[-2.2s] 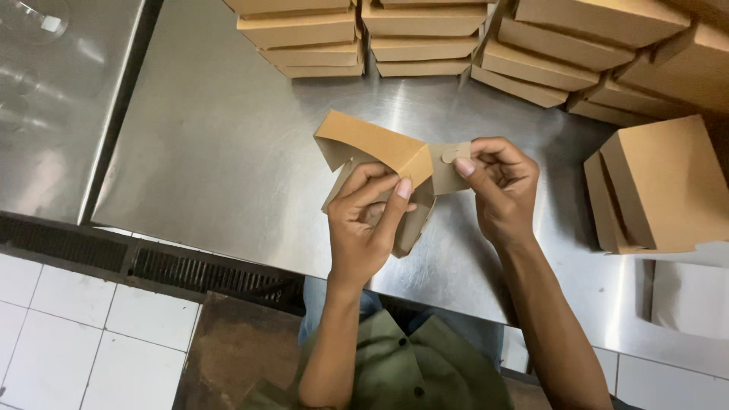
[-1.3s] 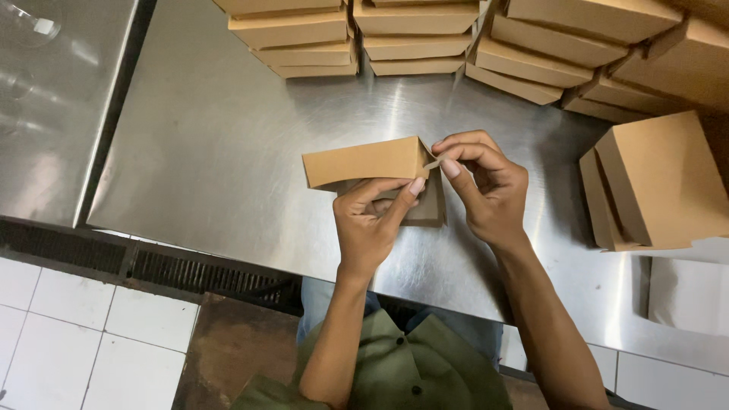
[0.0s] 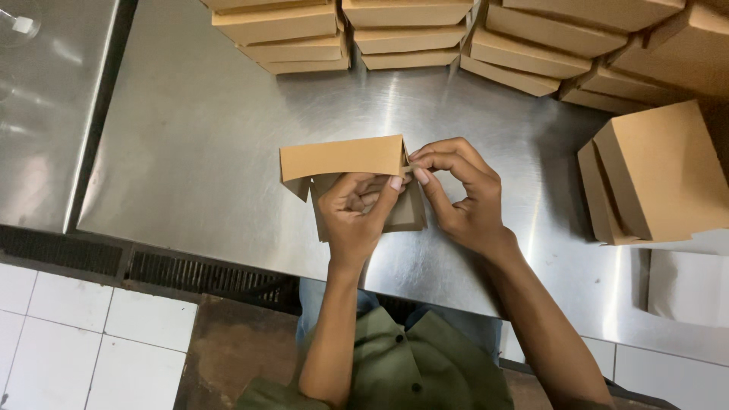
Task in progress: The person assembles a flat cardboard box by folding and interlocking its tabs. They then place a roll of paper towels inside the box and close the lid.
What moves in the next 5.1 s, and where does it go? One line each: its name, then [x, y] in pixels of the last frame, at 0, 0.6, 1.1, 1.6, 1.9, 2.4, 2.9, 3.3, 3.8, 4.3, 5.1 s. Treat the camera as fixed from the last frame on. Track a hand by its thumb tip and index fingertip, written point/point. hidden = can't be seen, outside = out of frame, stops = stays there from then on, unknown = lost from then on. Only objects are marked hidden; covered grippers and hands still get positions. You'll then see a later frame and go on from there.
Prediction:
brown cardboard box: [351, 180] [350, 185] [347, 182] [345, 179] [340, 171] [335, 169] [340, 162] [340, 167] [362, 155] [370, 156] [379, 157]
left hand: [396, 181]/[391, 166] [403, 185]/[380, 156] [399, 181]/[385, 166] [405, 182]/[396, 166] [403, 176]/[390, 158] [393, 170]/[375, 158] [394, 172]/[382, 170] [412, 174]/[390, 171] [421, 184]/[421, 208] [321, 170]/[277, 132] [330, 202]/[294, 146]
right hand: [417, 169]/[414, 165] [411, 172]/[406, 169] [409, 172]/[402, 168] [408, 178]/[401, 167] [420, 176]/[395, 155] [411, 175]/[399, 161] [412, 175]/[415, 151] [416, 177]/[413, 145] [410, 182]/[411, 138] [418, 169]/[418, 137] [428, 166]/[417, 137]

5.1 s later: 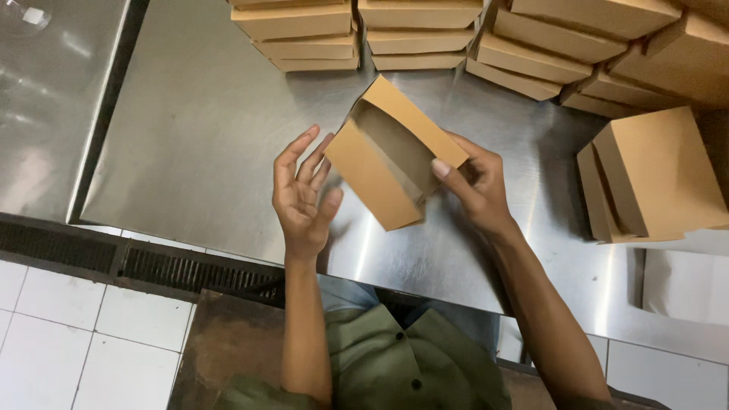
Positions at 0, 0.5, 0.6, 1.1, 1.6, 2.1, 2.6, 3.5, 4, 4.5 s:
brown cardboard box: [391, 151] [394, 158] [390, 156] [389, 154] [385, 157] [385, 164] [386, 172] [379, 163] [374, 163] [376, 154]
left hand: [344, 192]/[309, 138] [417, 214]/[351, 123] [406, 212]/[337, 126] [393, 207]/[329, 126] [399, 211]/[342, 127] [402, 222]/[356, 136] [397, 231]/[369, 148] [412, 191]/[406, 180] [418, 199]/[407, 166] [404, 240]/[342, 138]
right hand: [437, 161]/[427, 134] [437, 149]/[417, 151] [440, 142]/[417, 146] [452, 133]/[422, 150] [428, 149]/[409, 150] [422, 157]/[407, 148] [416, 164]/[399, 147] [421, 164]/[409, 140] [422, 167]/[412, 139] [401, 184]/[402, 140]

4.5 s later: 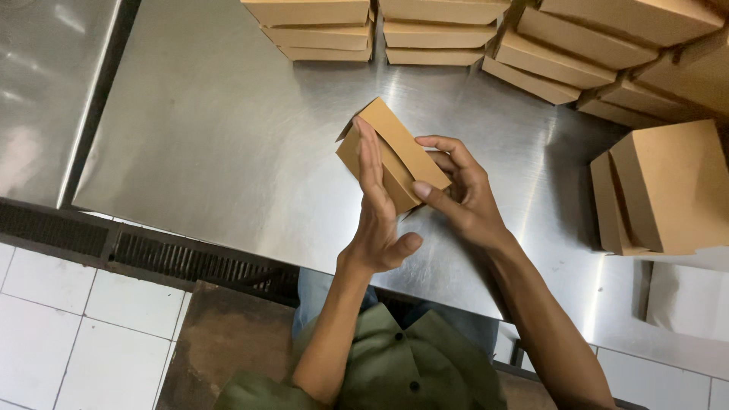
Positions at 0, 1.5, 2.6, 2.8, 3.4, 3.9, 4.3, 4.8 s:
brown cardboard box: [392, 155] [352, 133] [248, 100] [252, 99] [247, 101] stops
brown cardboard box: [672, 187] [672, 187] [672, 187] [672, 187] [672, 187] [673, 188] [666, 190] [496, 185]
left hand: [420, 249]/[358, 138] [352, 174]/[315, 138] [255, 143]/[197, 112] [259, 144]/[204, 112] [250, 145]/[196, 116] [246, 146]/[195, 117] [244, 147]/[194, 118] [276, 171]/[232, 144]
right hand: [415, 188]/[417, 141] [540, 294]/[534, 283] [669, 305]/outside [647, 300]/outside [632, 231]/[711, 217] [634, 230]/[700, 222] [633, 235]/[709, 218] [509, 242]/[547, 194]

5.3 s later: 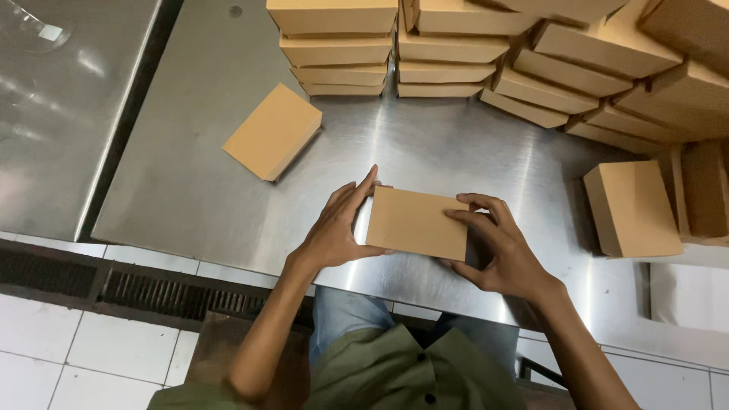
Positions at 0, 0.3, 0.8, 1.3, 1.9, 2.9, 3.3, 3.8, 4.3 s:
brown cardboard box: [418, 223] [419, 220] [421, 219] [426, 209] [436, 204] [439, 206] [416, 184] [396, 159] [390, 163]
white paper towel roll: [690, 296] [690, 296] [690, 296] [690, 296] [690, 296] [690, 296] [690, 296] [690, 293] [584, 283]
left hand: [389, 257]/[373, 168] [389, 253]/[375, 170] [395, 259]/[380, 172] [398, 239]/[376, 168] [399, 250]/[379, 169] [408, 257]/[381, 165] [397, 232]/[352, 158] [391, 207]/[340, 146] [374, 256]/[335, 211]
right hand: [448, 261]/[445, 212] [451, 254]/[450, 207] [454, 241]/[456, 198] [448, 236]/[457, 211] [477, 193]/[498, 158] [469, 196]/[453, 178] [482, 207]/[506, 157] [661, 287]/outside [579, 291]/[608, 258]

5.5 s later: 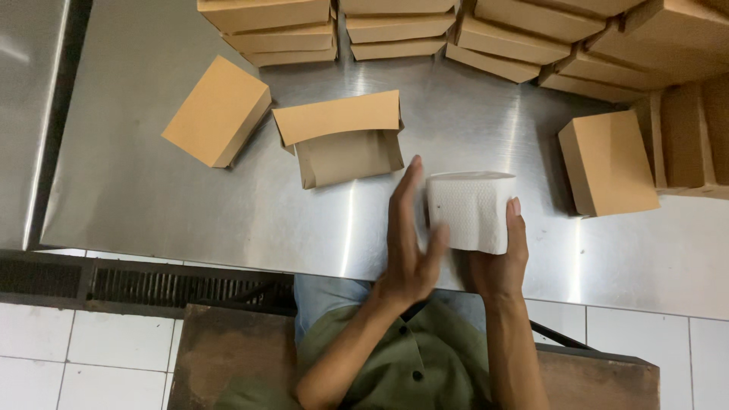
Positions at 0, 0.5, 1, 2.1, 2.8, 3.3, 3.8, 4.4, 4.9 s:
white paper towel roll: [469, 212] [450, 215] [445, 216] [455, 252] [428, 224] [404, 222] [379, 222] [400, 226] [406, 230]
left hand: [443, 226]/[418, 166] [441, 230]/[433, 179] [403, 201]/[429, 178] [426, 230]/[448, 209] [397, 225]/[381, 190] [398, 228]/[374, 187] [387, 229]/[369, 191] [408, 236]/[416, 200] [417, 234]/[383, 186]
right hand: [516, 203]/[478, 188] [472, 243]/[480, 197] [465, 225]/[489, 202] [538, 230]/[543, 209] [604, 217]/[621, 204] [625, 239]/[644, 224] [602, 242]/[617, 227] [645, 267]/[669, 249] [670, 290]/[687, 260]

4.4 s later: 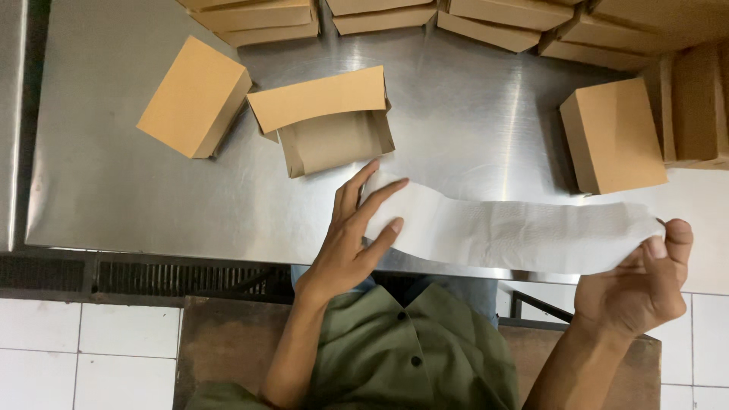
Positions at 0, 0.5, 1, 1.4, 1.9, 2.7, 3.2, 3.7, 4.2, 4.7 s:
white paper towel roll: [390, 212] [396, 216] [369, 211] [377, 214] [363, 212] [377, 221] [370, 227] [368, 232] [369, 235] [349, 232]
left hand: [398, 223]/[406, 183] [409, 219]/[372, 170] [374, 214]/[352, 170] [383, 232]/[375, 175] [368, 211]/[349, 166] [393, 223]/[374, 175] [353, 174]/[381, 194] [337, 172]/[376, 190] [375, 271]/[377, 199] [339, 256]/[357, 194]
right hand: [650, 246]/[676, 226] [676, 270]/[696, 237] [615, 253]/[617, 231] [462, 236]/[448, 178] [427, 244]/[429, 250] [442, 224]/[439, 237] [468, 238]/[472, 253] [473, 239]/[488, 259] [483, 229]/[498, 252] [494, 228]/[557, 234]

